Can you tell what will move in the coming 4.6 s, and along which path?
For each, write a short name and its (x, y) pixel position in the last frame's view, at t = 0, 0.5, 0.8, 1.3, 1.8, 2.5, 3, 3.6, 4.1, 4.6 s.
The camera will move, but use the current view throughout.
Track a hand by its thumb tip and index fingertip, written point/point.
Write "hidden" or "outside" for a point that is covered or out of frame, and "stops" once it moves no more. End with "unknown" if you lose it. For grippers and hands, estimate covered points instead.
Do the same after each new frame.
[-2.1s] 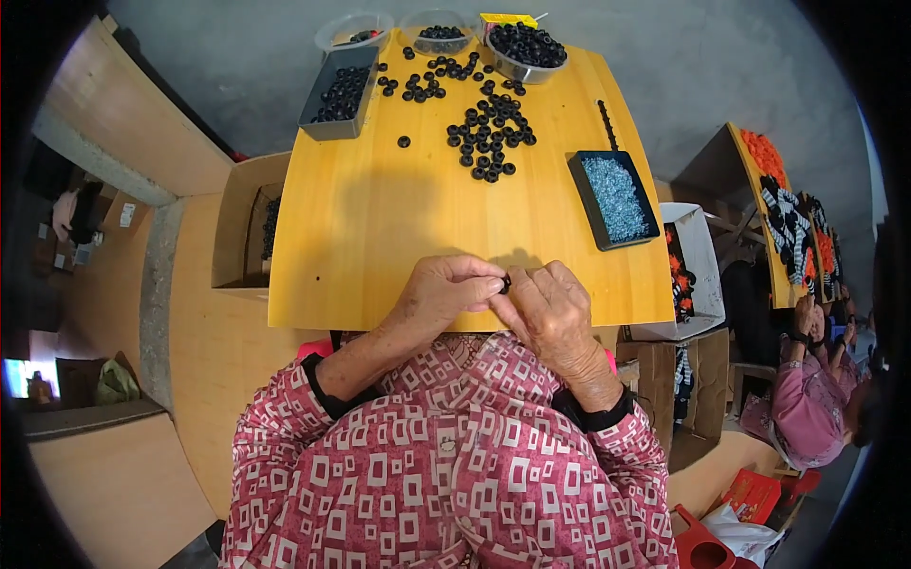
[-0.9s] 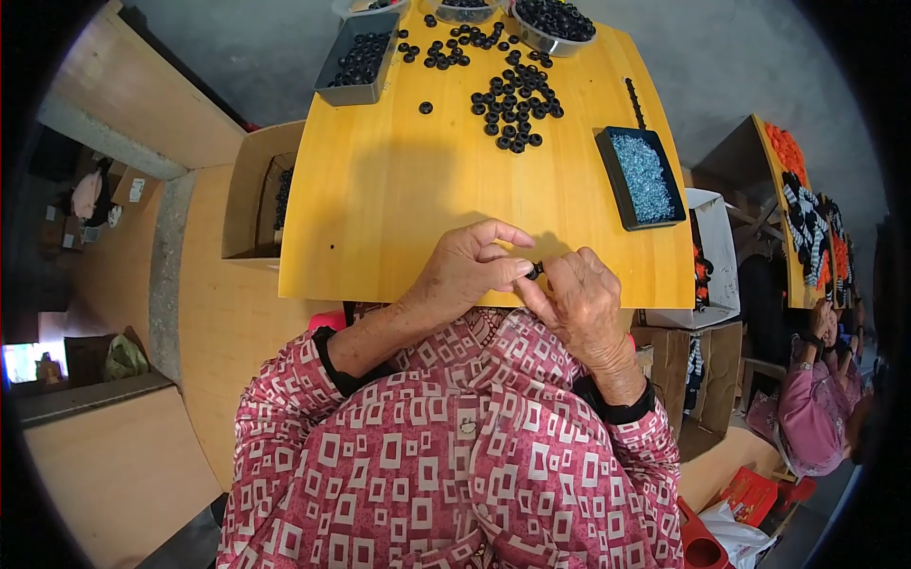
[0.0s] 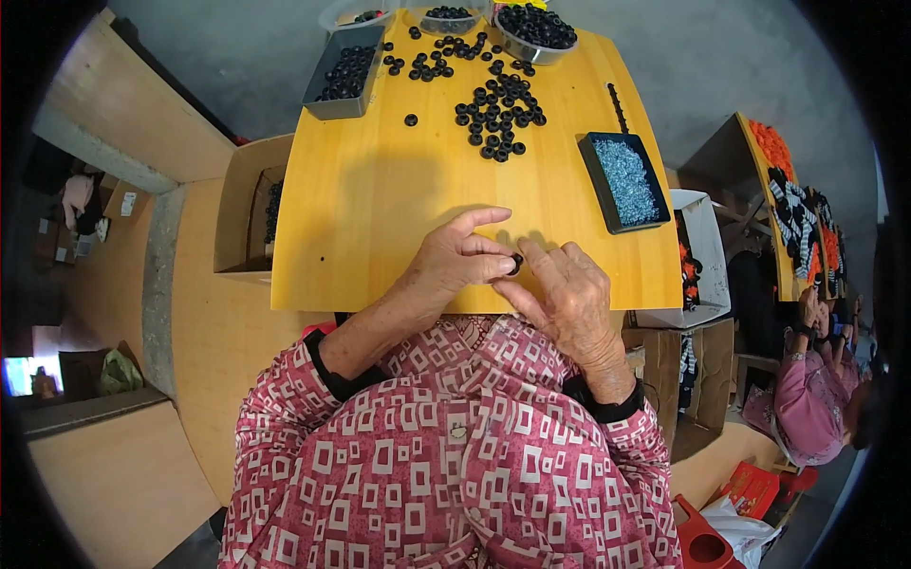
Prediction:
small black plastic wheel: (515, 262) (520, 270) (519, 272) (514, 262) (518, 277) (534, 248) (525, 263) (506, 269) (525, 266) (539, 254)
left hand: (508, 265)/(506, 221) (510, 268)/(509, 233) (509, 269)/(510, 236) (521, 213)/(538, 218) (521, 210)/(560, 222) (527, 257)/(529, 259) (519, 232)/(525, 239) (518, 209)/(559, 237) (504, 197)/(545, 223) (520, 236)/(528, 225)
right hand: (510, 281)/(528, 252) (517, 277)/(543, 282) (514, 280)/(539, 284) (506, 263)/(535, 276) (498, 268)/(522, 266) (528, 257)/(554, 259) (519, 266)/(542, 270) (493, 269)/(518, 271) (514, 265)/(531, 266) (529, 257)/(550, 258)

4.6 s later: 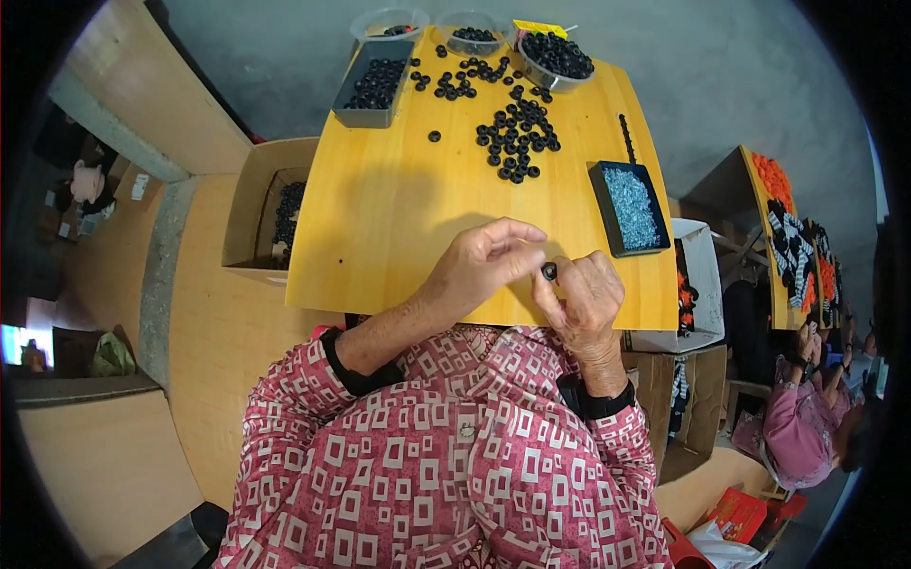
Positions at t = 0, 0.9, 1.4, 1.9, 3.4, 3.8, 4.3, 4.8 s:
left hand: (534, 252)/(540, 243) (234, 150)/(226, 136) unknown
right hand: (540, 272)/(559, 275) (540, 270)/(539, 259) (526, 281)/(529, 273) (524, 280)/(527, 271) (537, 278)/(549, 257) (547, 280)/(560, 263) (553, 276)/(562, 258) (550, 272)/(558, 254)

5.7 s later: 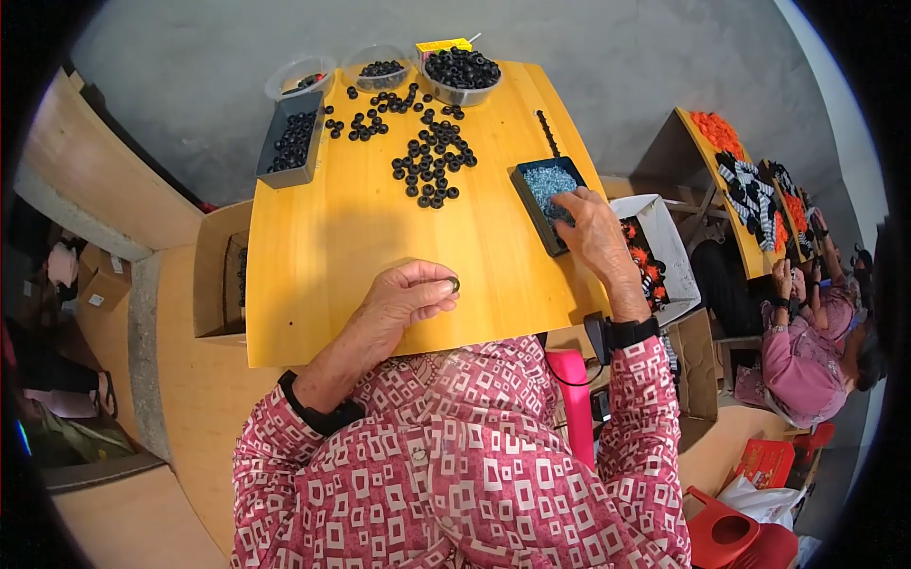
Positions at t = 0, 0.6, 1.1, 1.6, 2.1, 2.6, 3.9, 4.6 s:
small black plastic wheel: (454, 283) (451, 282) (440, 269) (392, 223) (386, 201) (385, 208) (468, 204) (464, 284)
left hand: (447, 284)/(450, 279) (444, 282)/(448, 278) (434, 270)/(438, 265) (388, 227)/(389, 223) (389, 202)/(388, 199) (380, 206)/(382, 206) (467, 210)/(465, 206) (453, 287)/(460, 276)
right hand: (565, 218)/(563, 202) (580, 208)/(572, 183) (537, 204)/(529, 180) (500, 232)/(494, 216) (445, 301)/(428, 281) (470, 266)/(461, 248) (492, 280)/(491, 270) (494, 291)/(492, 282)

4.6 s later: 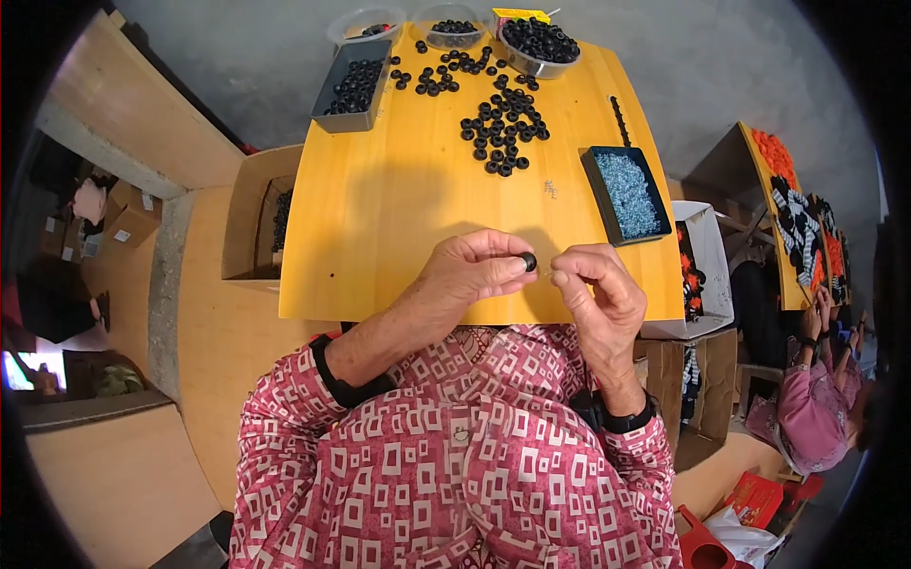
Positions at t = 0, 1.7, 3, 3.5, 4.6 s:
small black plastic wheel: (528, 262) (485, 253) (448, 239) (439, 235) (430, 230)
pile of black plastic wheels: (504, 129) (504, 129) (514, 148) (500, 142) (505, 139)
left hand: (518, 263)/(524, 253) (472, 252)/(487, 245) (435, 241)/(449, 230) (423, 236)/(440, 226) (415, 232)/(432, 221)
right hand: (560, 275)/(561, 265) (519, 112)/(519, 104) (493, 113)/(515, 95) (484, 143)/(509, 111) (556, 216)/(578, 165)

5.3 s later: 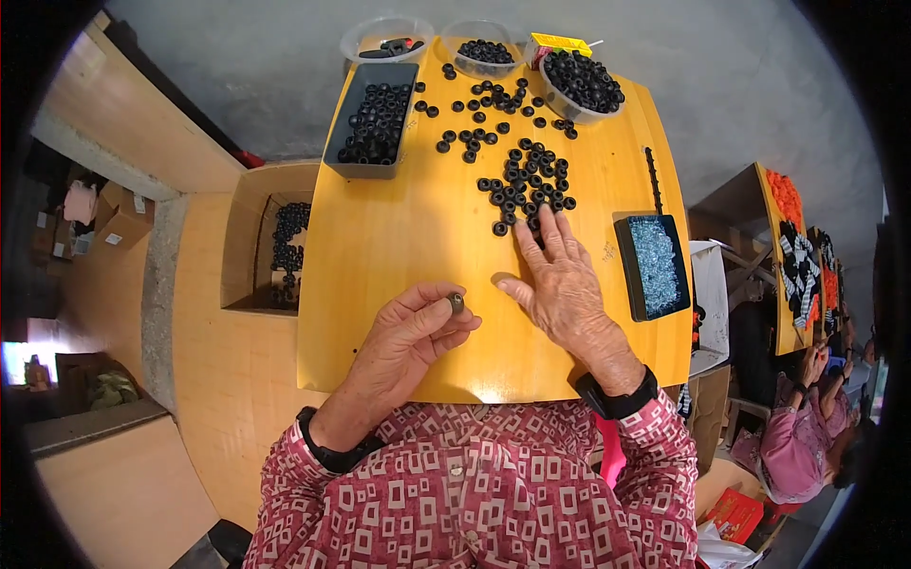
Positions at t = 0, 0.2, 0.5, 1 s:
small black plastic wheel: (455, 303) (454, 302) (446, 295) (373, 243)
pile of black plastic wheels: (528, 185) (524, 183) (529, 181) (512, 197)
left hand: (440, 303)/(456, 290) (439, 304)/(455, 290) (431, 298)/(444, 285) (361, 248)/(371, 234)
right hand: (501, 282)/(525, 222) (484, 276)/(506, 217) (458, 242)/(479, 190) (489, 246)/(508, 189)

